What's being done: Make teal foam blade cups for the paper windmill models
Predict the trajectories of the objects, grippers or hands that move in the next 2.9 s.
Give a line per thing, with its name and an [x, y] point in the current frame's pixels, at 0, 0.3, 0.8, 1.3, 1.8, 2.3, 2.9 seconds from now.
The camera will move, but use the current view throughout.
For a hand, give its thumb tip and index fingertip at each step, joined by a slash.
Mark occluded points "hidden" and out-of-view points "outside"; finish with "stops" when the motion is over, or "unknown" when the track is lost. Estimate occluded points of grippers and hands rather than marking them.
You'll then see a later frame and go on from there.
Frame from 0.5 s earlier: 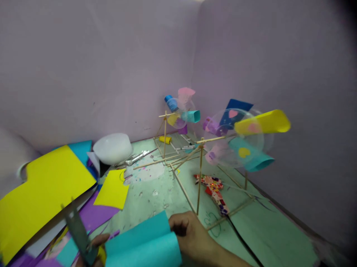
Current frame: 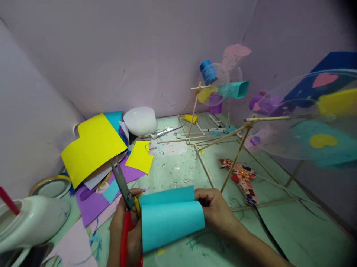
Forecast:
teal foam sheet rolled into a cup: [170, 219] [171, 218] [178, 199] [174, 222] [189, 204] [179, 208] [174, 222]
red and yellow handled scissors: [130, 206] [125, 208] [114, 201] [132, 208] [128, 200] [128, 204] [126, 203]
left hand: [148, 202]/[138, 193] [142, 208]/[136, 193] [130, 199]/[122, 188] [149, 213]/[135, 194] [140, 203]/[131, 193] [122, 205]/[124, 194] [138, 219]/[142, 224]
right hand: [184, 212]/[182, 206] [183, 210]/[178, 205] [192, 205]/[187, 203] [189, 216]/[188, 215] [196, 212]/[190, 194] [186, 220]/[181, 200] [184, 222]/[179, 207]

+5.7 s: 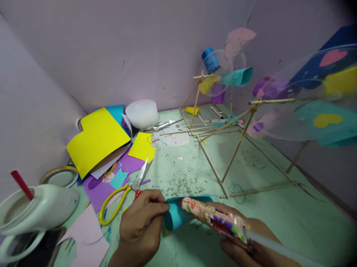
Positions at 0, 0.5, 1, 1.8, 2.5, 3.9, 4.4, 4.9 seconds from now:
teal foam sheet rolled into a cup: [183, 211] [174, 215] [172, 215] [173, 214] [179, 207] [185, 203] [193, 204] [193, 214]
floral patterned glue gun: [220, 220] [211, 202] [205, 201] [201, 201] [227, 195] [247, 161] stops
left hand: [160, 206]/[172, 212] [157, 208]/[168, 212] [156, 208]/[167, 211] [156, 205]/[161, 208] [155, 200]/[158, 200] [151, 196]/[149, 195] [159, 204]/[157, 194] [161, 208]/[166, 207]
right hand: [217, 238]/[201, 208] [218, 221]/[208, 207] [212, 218]/[205, 207] [208, 217]/[202, 209] [235, 212]/[229, 206] [210, 197]/[198, 173] [204, 199]/[203, 202] [207, 205]/[197, 202]

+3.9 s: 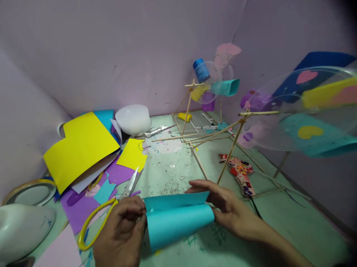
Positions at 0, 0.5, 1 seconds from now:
teal foam sheet rolled into a cup: [177, 219] [185, 220] [186, 232]
left hand: [139, 213]/[137, 213] [148, 222]/[147, 211] [151, 227]/[156, 226]
right hand: [203, 210]/[190, 184] [197, 213]/[196, 216] [200, 220]/[190, 217]

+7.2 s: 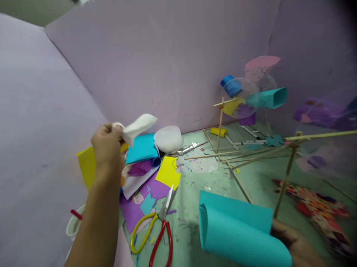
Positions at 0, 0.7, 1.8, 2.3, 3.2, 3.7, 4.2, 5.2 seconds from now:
teal foam sheet rolled into a cup: [240, 228] [247, 223] [227, 225] [226, 230] [222, 255] [210, 265] outside [183, 258]
white tissue: [137, 127] [196, 227] [184, 238] [178, 233] [168, 263] outside [168, 263] outside
left hand: [118, 128]/[118, 127] [188, 238]/[191, 244] [181, 233]/[181, 240] [172, 230]/[172, 231] [163, 236]/[167, 234] [171, 246]/[177, 254] [172, 253]/[181, 247] [170, 255]/outside
right hand: [253, 251]/[242, 222] [259, 245]/[250, 213] [236, 243]/[228, 215] [233, 245]/[225, 220] [241, 260]/[231, 253] outside/[221, 259] outside/[221, 266] unknown

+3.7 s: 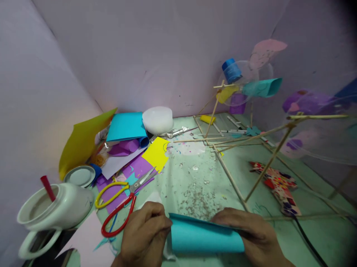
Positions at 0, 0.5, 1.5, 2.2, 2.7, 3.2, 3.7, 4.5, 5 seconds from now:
teal foam sheet rolled into a cup: [205, 234] [207, 242] [177, 231] [195, 228] [191, 227] [192, 229] [193, 227] [207, 228] [207, 229]
white tissue: [166, 245] [160, 238] outside outside hidden hidden hidden hidden hidden
left hand: [163, 221]/[171, 228] [163, 228]/[175, 221] [162, 230]/[158, 249] [185, 211]/[184, 232] [191, 258]/[194, 212] [190, 258]/[192, 244] [190, 253]/[194, 240] [201, 250]/[210, 234] [203, 251]/[210, 235]
right hand: [229, 236]/[215, 227] [236, 249]/[216, 233] unknown

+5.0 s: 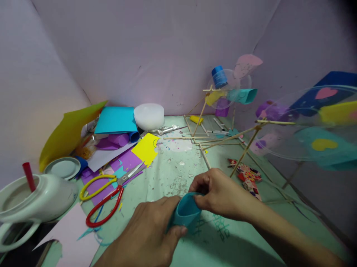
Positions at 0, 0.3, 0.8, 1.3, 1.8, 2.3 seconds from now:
teal foam sheet rolled into a cup: [187, 212] [178, 200] [167, 178] [180, 171] [172, 182] [174, 186]
white tissue: hidden [159, 245] [158, 214] [112, 174] [117, 158] [117, 158]
left hand: [182, 229]/[189, 217] [178, 206]/[176, 200] [164, 175]/[162, 168] [110, 160]/[101, 153] [135, 175]/[141, 203] [151, 201]/[154, 252]
right hand: [195, 200]/[189, 203] [192, 182]/[184, 164] [177, 215]/[178, 175] [185, 191]/[185, 175] [178, 195]/[176, 180] [187, 199]/[181, 194]

